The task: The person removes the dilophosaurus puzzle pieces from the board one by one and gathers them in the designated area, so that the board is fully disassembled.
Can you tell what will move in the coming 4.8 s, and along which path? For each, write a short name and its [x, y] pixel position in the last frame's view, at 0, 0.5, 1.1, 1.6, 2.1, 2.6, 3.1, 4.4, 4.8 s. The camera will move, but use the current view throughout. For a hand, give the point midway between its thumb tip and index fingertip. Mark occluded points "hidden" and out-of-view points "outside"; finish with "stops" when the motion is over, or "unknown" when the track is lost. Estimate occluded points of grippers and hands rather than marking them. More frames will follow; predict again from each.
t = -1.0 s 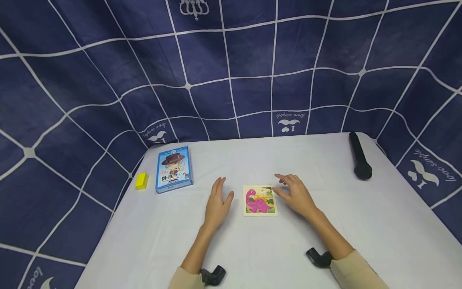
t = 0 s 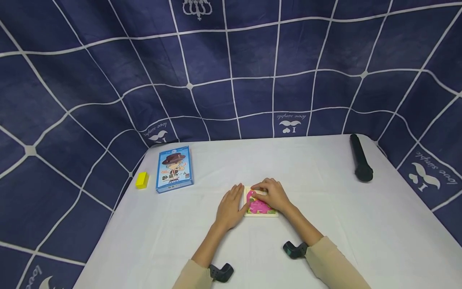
puzzle piece with pink dinosaur head: [250, 193] [250, 193] [251, 194] [251, 193] [252, 192] [268, 184] [290, 185] stops
right hand: [250, 194] [250, 195] [249, 195] [250, 194] [251, 192] [269, 185] [292, 186] [289, 187] [271, 189]

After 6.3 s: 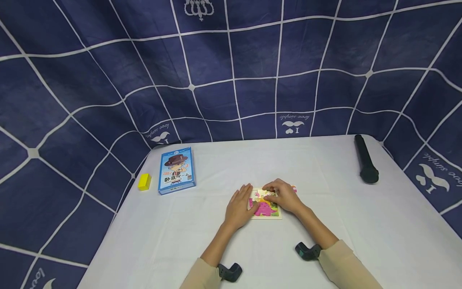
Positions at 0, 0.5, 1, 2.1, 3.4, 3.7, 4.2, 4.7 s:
cream puzzle piece with pink patch: [263, 193] [263, 193] [262, 193] [306, 188] stops
right hand: [262, 196] [262, 195] [263, 192] [310, 188] [279, 191] [271, 196] stops

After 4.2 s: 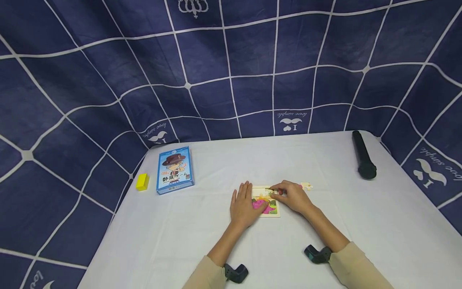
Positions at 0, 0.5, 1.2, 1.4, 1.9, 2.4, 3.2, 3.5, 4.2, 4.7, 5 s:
corner puzzle piece with dark green leaves: [270, 192] [270, 192] [268, 192] [274, 188] [313, 181] [319, 186] stops
right hand: [269, 195] [270, 194] [269, 191] [275, 187] [315, 179] [323, 185] [322, 186] [315, 182] [254, 196] [252, 203] [252, 202]

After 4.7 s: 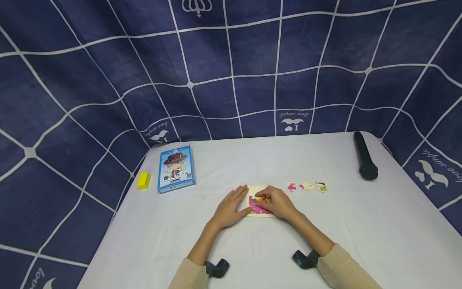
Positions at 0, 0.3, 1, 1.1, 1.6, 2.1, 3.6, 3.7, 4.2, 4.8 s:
puzzle piece with pink neck and greenery: [253, 200] [253, 199] [253, 199] [254, 199] [256, 197] [289, 192] [297, 200] stops
right hand: [254, 202] [254, 202] [254, 202] [254, 202] [257, 199] [290, 193] [283, 199] [276, 199] [262, 202] [261, 201]

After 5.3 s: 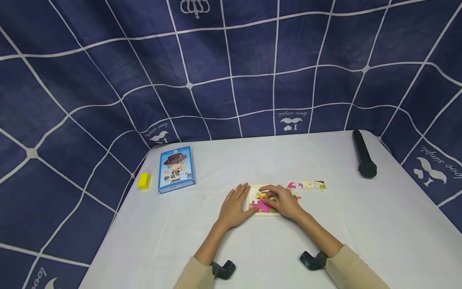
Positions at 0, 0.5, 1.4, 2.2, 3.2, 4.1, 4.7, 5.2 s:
pink and yellow puzzle piece: [263, 197] [265, 196] [316, 193] [309, 199] stops
yellow, orange and green puzzle piece: [272, 200] [272, 200] [272, 200] [272, 200] [271, 199] [272, 199] [271, 199] [286, 191]
right hand: [259, 198] [262, 195] [317, 192] [310, 199] [274, 199] [272, 201] [273, 199] [290, 191]

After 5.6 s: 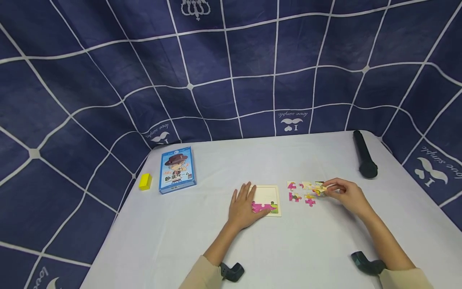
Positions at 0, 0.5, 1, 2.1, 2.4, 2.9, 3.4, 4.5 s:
yellow, orange and green puzzle piece: [320, 190] [325, 198] stops
pink and green corner puzzle piece: [256, 207] [256, 207] [256, 207] [256, 207] [254, 208] [254, 208] [253, 207] [291, 207]
right hand: [324, 190] [330, 198] [329, 198] [254, 206] [254, 208] [253, 209] [251, 208] [292, 205]

